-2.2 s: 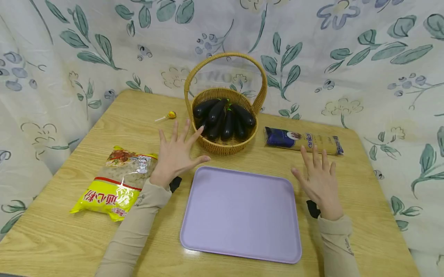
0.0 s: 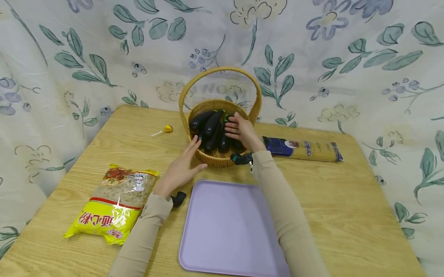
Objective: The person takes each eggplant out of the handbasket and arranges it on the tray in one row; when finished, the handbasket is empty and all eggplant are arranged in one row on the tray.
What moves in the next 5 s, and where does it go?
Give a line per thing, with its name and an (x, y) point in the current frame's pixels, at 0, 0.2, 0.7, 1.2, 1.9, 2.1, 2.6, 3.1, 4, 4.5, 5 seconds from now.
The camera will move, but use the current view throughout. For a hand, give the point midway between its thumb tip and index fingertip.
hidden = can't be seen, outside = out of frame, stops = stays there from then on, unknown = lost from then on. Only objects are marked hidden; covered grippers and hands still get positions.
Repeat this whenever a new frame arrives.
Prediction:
dark purple eggplant: (212, 124) (212, 124) (212, 124) (208, 124) (209, 123) (211, 122) (215, 125) (220, 129) (225, 165) (217, 194) (204, 216)
right hand: (227, 115) (223, 116) (216, 114) (213, 114) (207, 115) (209, 115) (215, 116) (218, 123) (215, 158) (206, 183) (204, 201)

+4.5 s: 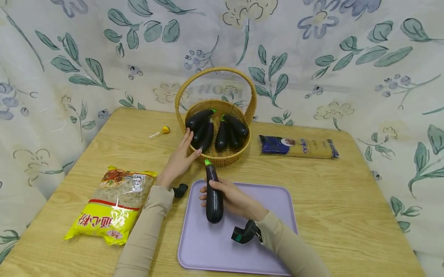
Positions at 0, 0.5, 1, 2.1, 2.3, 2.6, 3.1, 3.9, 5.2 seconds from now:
dark purple eggplant: (214, 193) (201, 215) (195, 214) stops
right hand: (203, 182) (201, 200) (204, 201) (218, 140) (215, 130) (210, 122) (207, 115) (202, 111) (201, 108)

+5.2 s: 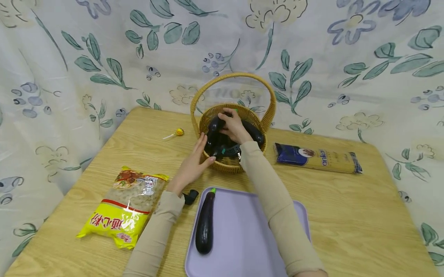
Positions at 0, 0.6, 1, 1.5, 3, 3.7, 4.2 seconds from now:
dark purple eggplant: (216, 126) (226, 136) (227, 145) (228, 169) (220, 224) stops
right hand: (217, 111) (225, 120) (225, 133) (223, 157) (210, 213) (213, 217) (216, 218)

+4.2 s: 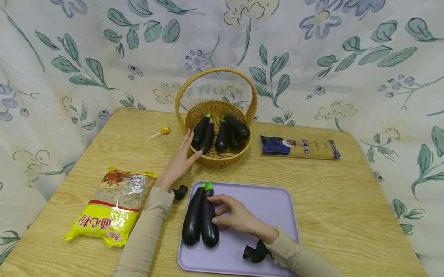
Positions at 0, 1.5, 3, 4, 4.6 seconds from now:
dark purple eggplant: (209, 217) (216, 224) stops
dark purple eggplant: (237, 126) (237, 126) (229, 127) (227, 127) (233, 129)
right hand: (205, 210) (227, 128) (225, 121) (227, 123) (234, 129)

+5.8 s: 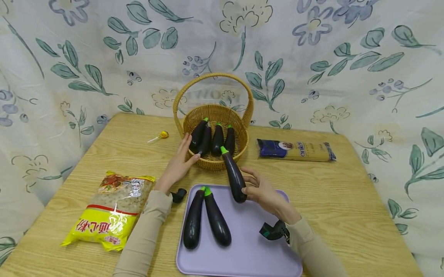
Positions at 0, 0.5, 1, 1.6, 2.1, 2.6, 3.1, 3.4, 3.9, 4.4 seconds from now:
dark purple eggplant: (234, 176) (236, 201) (225, 217) (222, 220) stops
right hand: (237, 179) (238, 204) (227, 216) (223, 212) (230, 180) (228, 139) (225, 119) (223, 121) (220, 124) (220, 129)

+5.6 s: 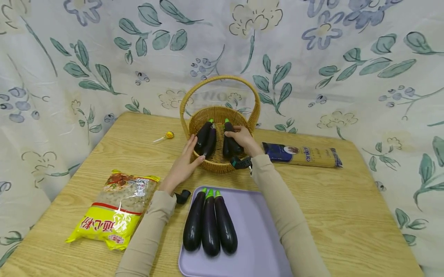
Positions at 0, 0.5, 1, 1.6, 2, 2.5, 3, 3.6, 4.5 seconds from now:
dark purple eggplant: (232, 138) (235, 137) (241, 143) (244, 156) (248, 166) (252, 175) (247, 199) (244, 219) (242, 218)
right hand: (225, 129) (227, 127) (232, 130) (234, 142) (239, 151) (243, 161) (237, 184) (234, 201) (239, 201)

